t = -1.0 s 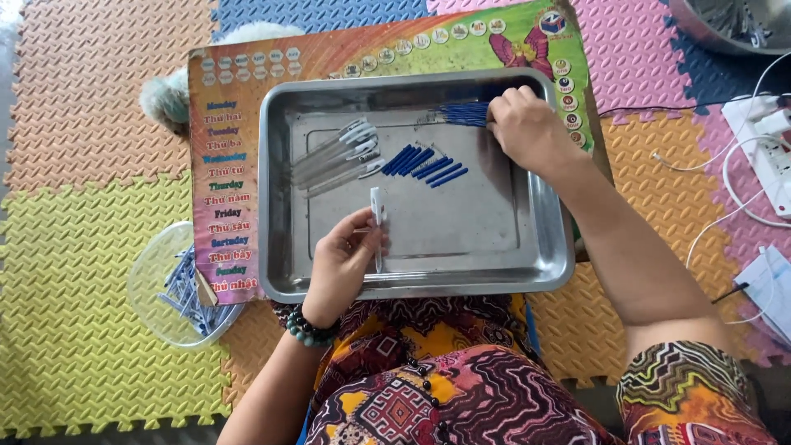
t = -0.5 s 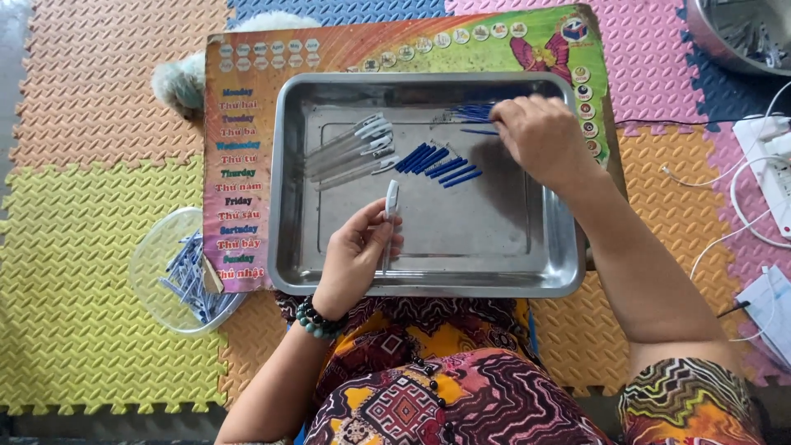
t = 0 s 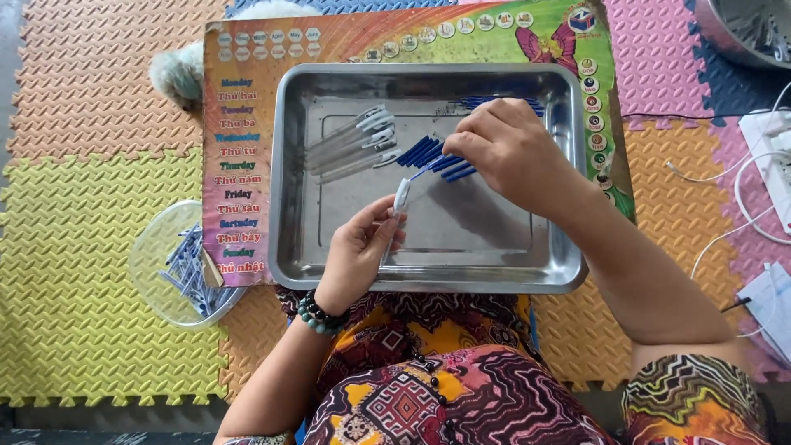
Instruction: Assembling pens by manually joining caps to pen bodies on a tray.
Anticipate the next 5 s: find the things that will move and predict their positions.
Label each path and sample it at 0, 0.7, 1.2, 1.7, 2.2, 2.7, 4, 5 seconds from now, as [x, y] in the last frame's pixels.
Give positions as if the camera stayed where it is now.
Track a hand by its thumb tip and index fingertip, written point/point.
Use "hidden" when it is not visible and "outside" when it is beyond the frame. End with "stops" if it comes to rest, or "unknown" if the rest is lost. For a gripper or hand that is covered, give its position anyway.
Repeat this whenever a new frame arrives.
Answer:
clear pen barrel with white clip: [361, 168] [361, 168] [361, 168] [361, 168] [361, 168] [361, 168] [365, 166] [409, 216]
short blue pen cap piece: hidden [464, 174] [445, 171] [424, 178] [408, 178] [405, 182] hidden hidden
left hand: [387, 223]/[390, 198] [390, 223]/[391, 195] [390, 224]/[392, 196] [392, 226]/[400, 199] [389, 223]/[395, 196] [389, 224]/[394, 203] [354, 174]/[363, 164] [409, 229]/[409, 211]
right hand: [465, 141]/[458, 134] [465, 142]/[464, 133] [454, 170]/[452, 165] [436, 165]/[429, 159] [415, 171]/[410, 177] [413, 172]/[410, 181] [457, 142]/[461, 135] [425, 173]/[434, 161]

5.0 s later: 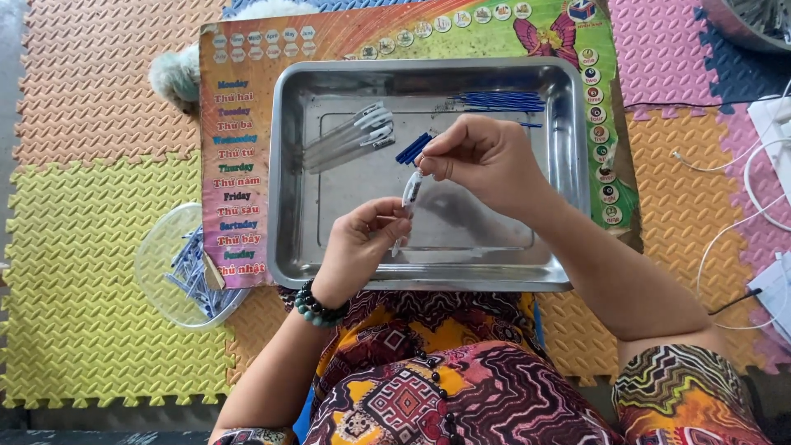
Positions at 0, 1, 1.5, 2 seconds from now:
thin blue ink refill: [522, 124] [507, 121] [441, 148] [446, 145]
right hand: [421, 167]/[429, 154] [511, 125]/[516, 121] [435, 158]/[427, 154] [459, 138]/[454, 133]

